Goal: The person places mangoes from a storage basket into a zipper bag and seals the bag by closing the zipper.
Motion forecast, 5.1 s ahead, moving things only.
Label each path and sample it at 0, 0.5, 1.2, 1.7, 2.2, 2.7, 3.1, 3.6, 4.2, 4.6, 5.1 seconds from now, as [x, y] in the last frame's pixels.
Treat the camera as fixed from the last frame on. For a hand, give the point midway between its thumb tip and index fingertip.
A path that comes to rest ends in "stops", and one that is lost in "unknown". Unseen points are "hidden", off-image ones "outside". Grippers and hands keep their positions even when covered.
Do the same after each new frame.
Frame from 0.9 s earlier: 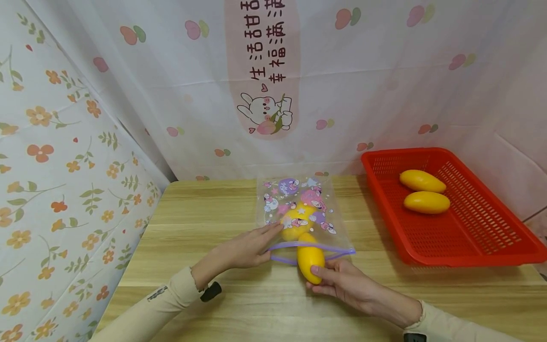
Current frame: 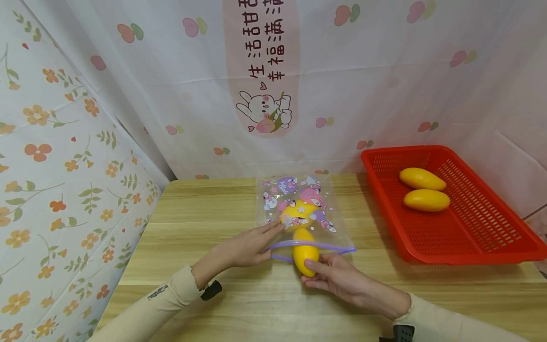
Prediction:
yellow mango: [305, 252] [297, 250] [292, 248] [289, 245] [287, 243] [287, 241] [286, 239] stops
right hand: [308, 264] [307, 265] [305, 267] [300, 266] [295, 266] [292, 266] [290, 265] [287, 263] [285, 263] [285, 262] [286, 269]

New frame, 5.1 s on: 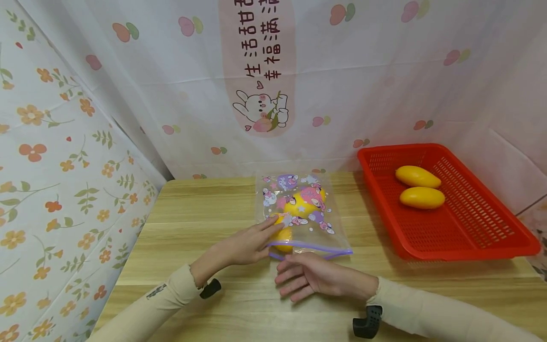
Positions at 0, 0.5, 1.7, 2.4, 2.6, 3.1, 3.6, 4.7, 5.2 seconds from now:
right hand: [284, 267] [287, 276] [323, 258] [347, 228] [356, 217] [380, 192] [404, 185] [422, 196] [419, 200]

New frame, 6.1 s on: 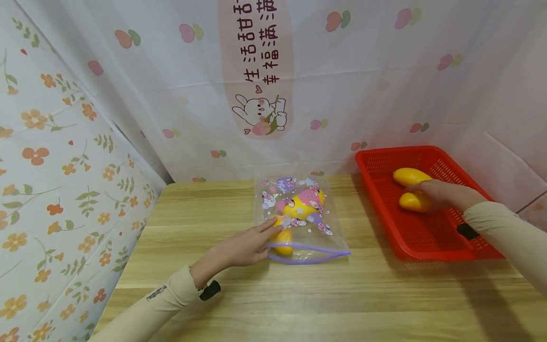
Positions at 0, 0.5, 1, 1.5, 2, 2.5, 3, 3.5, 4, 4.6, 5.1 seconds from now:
yellow mango: [419, 201] [416, 201] [415, 202] [419, 198] [423, 191] [416, 188] [408, 191] [400, 189] [384, 194] [369, 214] [360, 233]
right hand: [416, 204] [417, 204] [421, 203] [427, 201] [431, 195] [422, 193] [415, 193] [405, 191] [392, 196] [375, 216] [365, 235]

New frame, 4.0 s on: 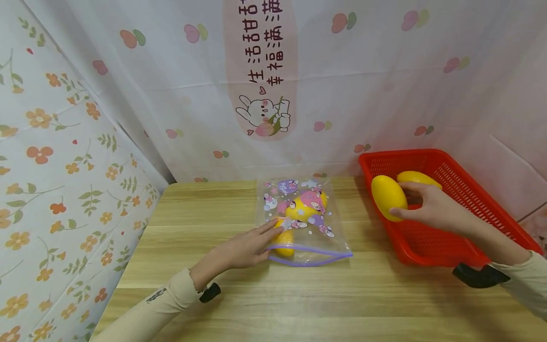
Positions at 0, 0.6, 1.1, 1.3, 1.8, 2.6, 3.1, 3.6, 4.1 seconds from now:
yellow mango: [389, 198] [374, 218] [364, 236] [359, 243] [354, 250] [339, 267] [333, 272] [325, 278] [320, 279]
right hand: [396, 199] [378, 219] [369, 238] [363, 244] [357, 250] [344, 269] [337, 273] [328, 276] [323, 277]

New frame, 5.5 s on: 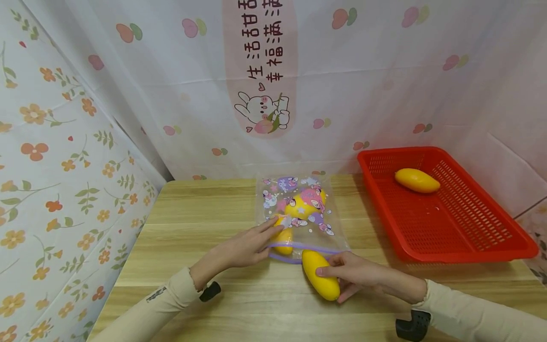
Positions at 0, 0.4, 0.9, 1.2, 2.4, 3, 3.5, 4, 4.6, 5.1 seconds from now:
yellow mango: [320, 275] [320, 272] [319, 270] [319, 270] [313, 258] [310, 258] [309, 256] stops
right hand: [322, 275] [322, 272] [320, 271] [320, 270] [319, 258] [317, 257] [316, 258] [312, 259] [310, 268] [309, 272]

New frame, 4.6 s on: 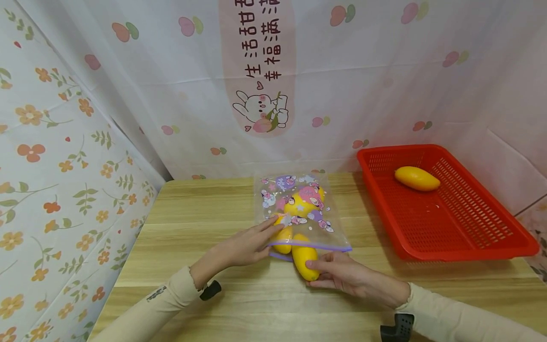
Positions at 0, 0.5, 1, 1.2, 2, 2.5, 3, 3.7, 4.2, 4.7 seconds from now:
yellow mango: [305, 257] [304, 256] [305, 253] [304, 253] [299, 251] [301, 246] [303, 241] [305, 237] stops
right hand: [310, 267] [309, 271] [309, 271] [309, 272] [298, 275] [299, 270] [302, 264] [303, 258] [308, 264] [322, 257]

